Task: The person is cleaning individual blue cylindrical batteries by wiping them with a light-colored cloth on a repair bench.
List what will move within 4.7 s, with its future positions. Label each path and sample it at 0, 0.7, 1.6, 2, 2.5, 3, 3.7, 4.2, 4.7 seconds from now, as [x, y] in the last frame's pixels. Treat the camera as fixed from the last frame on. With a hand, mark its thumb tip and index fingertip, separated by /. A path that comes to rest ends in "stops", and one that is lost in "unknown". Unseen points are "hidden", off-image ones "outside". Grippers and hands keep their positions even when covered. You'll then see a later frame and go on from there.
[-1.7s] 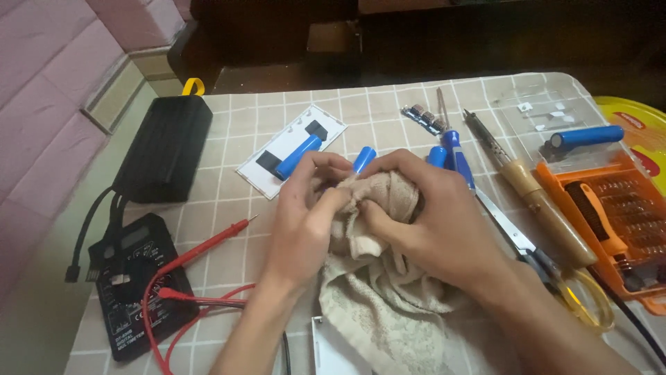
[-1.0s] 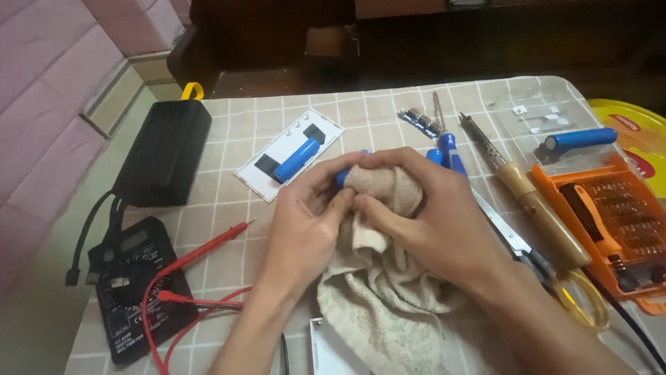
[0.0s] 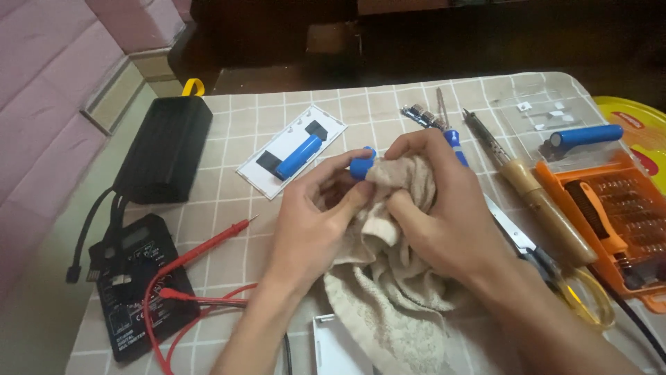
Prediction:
left hand: [374, 185]/[374, 154] [375, 177]/[379, 159] [343, 164]/[332, 213] [346, 163]/[351, 196] [343, 165]/[346, 207] [350, 164]/[339, 205] [385, 182]/[371, 197] [356, 165]/[346, 203] [363, 170]/[346, 211]
right hand: [400, 195]/[390, 163] [369, 195]/[372, 172] [367, 202]/[388, 178] [360, 199]/[378, 180] [366, 210]/[367, 182] [360, 205]/[389, 194] [376, 204]/[363, 167] [376, 205]/[367, 175] [360, 202]/[363, 172]

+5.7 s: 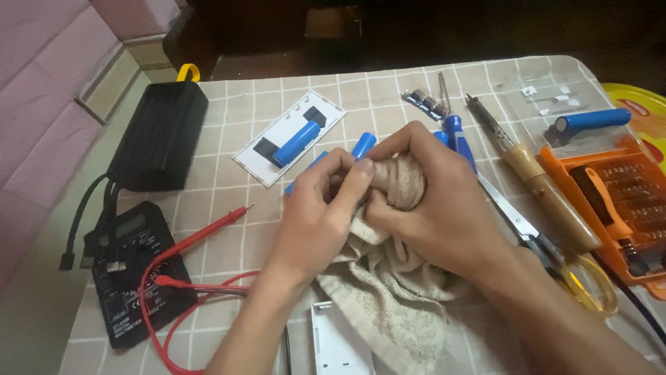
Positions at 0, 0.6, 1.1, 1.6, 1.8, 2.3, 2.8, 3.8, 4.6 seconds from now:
left hand: [367, 163]/[355, 194] [341, 146]/[326, 197] [313, 136]/[350, 159] [308, 138]/[333, 194] [329, 138]/[340, 184] [328, 154]/[332, 187] [340, 151]/[357, 181] [337, 153]/[335, 191] [341, 149]/[338, 188]
right hand: [374, 194]/[378, 169] [358, 182]/[366, 169] [361, 191]/[377, 170] [375, 169]/[377, 163] [361, 195]/[366, 169] [369, 187]/[372, 153] [364, 189]/[355, 158] [353, 197]/[374, 161] [368, 194]/[368, 161]

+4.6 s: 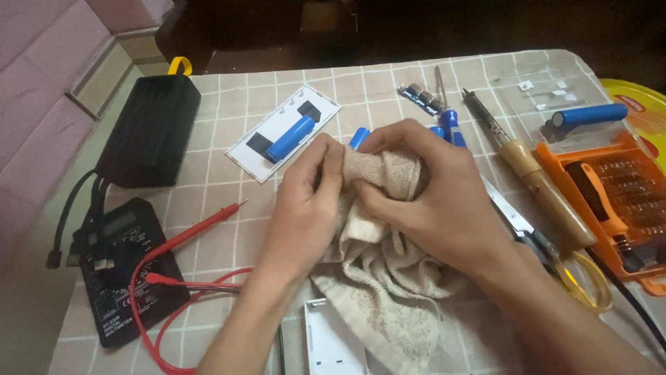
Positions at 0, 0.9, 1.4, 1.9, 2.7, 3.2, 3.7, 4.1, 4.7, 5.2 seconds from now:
light beige cloth: [381, 258] [383, 256] [382, 261] [383, 262] [377, 257] [378, 257] [389, 241] [387, 243] [387, 239] [386, 252]
blue cylindrical battery: hidden hidden hidden hidden [322, 150] [322, 155] [332, 155] [341, 155] [353, 156] hidden
left hand: [337, 144]/[334, 183] [367, 155]/[354, 188] [364, 151]/[337, 195] [355, 152]/[347, 189] [303, 130]/[348, 170] [307, 144]/[334, 178] [346, 149]/[370, 179] [349, 149]/[363, 182] [346, 146]/[356, 178] [336, 147]/[356, 175]
right hand: [365, 189]/[364, 155] [389, 190]/[369, 158] [373, 192]/[360, 153] [375, 191]/[365, 157] [356, 180]/[365, 150] [362, 184]/[367, 154] [391, 129]/[411, 140] [385, 139]/[387, 128] [404, 123]/[398, 135] [366, 159]/[373, 156]

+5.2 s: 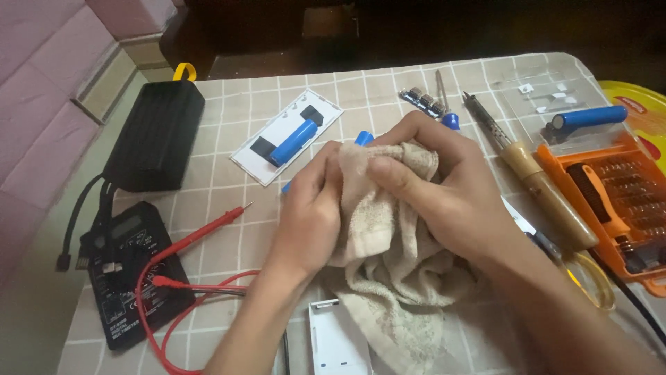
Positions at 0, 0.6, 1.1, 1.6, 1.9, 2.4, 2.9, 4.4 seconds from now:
left hand: [339, 151]/[359, 179] [341, 149]/[366, 177] [349, 152]/[373, 150] [344, 147]/[356, 172] [335, 137]/[327, 188] [335, 143]/[328, 193] [348, 146]/[341, 188] [368, 167]/[378, 157]
right hand: [370, 164]/[376, 160] [365, 170]/[367, 161] [360, 183]/[351, 154] [362, 179]/[373, 158] [354, 184]/[365, 158] [349, 195]/[361, 167] [360, 180]/[364, 154] [391, 173]/[377, 166]

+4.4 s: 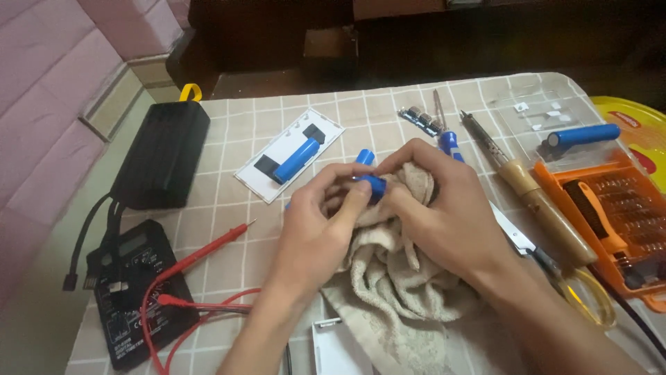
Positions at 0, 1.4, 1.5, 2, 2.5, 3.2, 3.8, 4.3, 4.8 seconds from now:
light beige cloth: [390, 271] [388, 276] [388, 277] [390, 282] [379, 274] [382, 279] [386, 285] [390, 301] [403, 315]
blue cylindrical battery: [370, 185] [353, 185] [355, 184] [278, 165] [319, 159] [323, 150] [312, 142] [304, 155] [295, 168]
blue cylindrical battery: [364, 158] [364, 158] [364, 158] [364, 158] [364, 158] [362, 143] [337, 129] hidden hidden
left hand: [369, 184]/[379, 174] [337, 161]/[336, 192] [338, 162]/[338, 192] [253, 160]/[261, 162] [302, 172]/[306, 164] [343, 178]/[333, 167] [330, 169]/[316, 156] [396, 169]/[391, 160] [449, 186]/[418, 174]
right hand: [392, 190]/[378, 183] [367, 198]/[366, 183] [366, 200]/[366, 183] [390, 183]/[404, 217] [368, 233]/[391, 255] [380, 232]/[405, 250] [378, 213]/[418, 231] [397, 238]/[412, 250] [376, 246]/[409, 265]

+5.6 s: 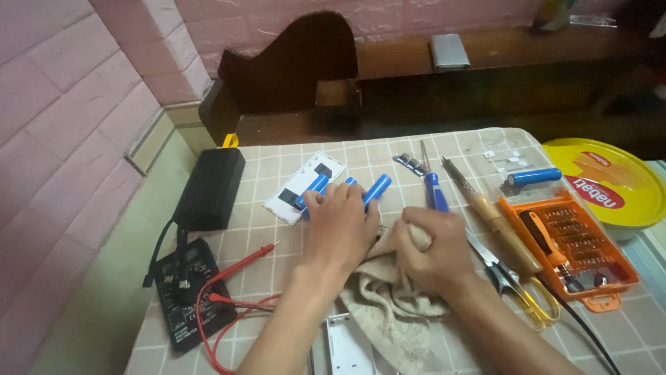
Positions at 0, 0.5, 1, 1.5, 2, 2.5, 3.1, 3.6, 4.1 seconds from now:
light beige cloth: [390, 297] [405, 281] [391, 273] [381, 278] stops
blue cylindrical battery: [376, 190] [403, 218] [377, 221] [349, 209] [354, 206] [358, 203] hidden hidden hidden
left hand: [372, 203]/[362, 201] [392, 212]/[390, 237] [360, 204]/[365, 236] [369, 195]/[360, 234] [358, 190]/[373, 199] [348, 190]/[364, 200] [368, 193]/[377, 216] [361, 191]/[366, 228] [361, 192]/[367, 225]
right hand: [398, 226]/[402, 240] [443, 191]/[427, 209] [417, 202]/[403, 185] [368, 225]/[366, 200] [374, 218]/[366, 192] [376, 216]/[371, 205] [372, 217]/[373, 194] [371, 220]/[383, 200] [366, 229]/[374, 202]

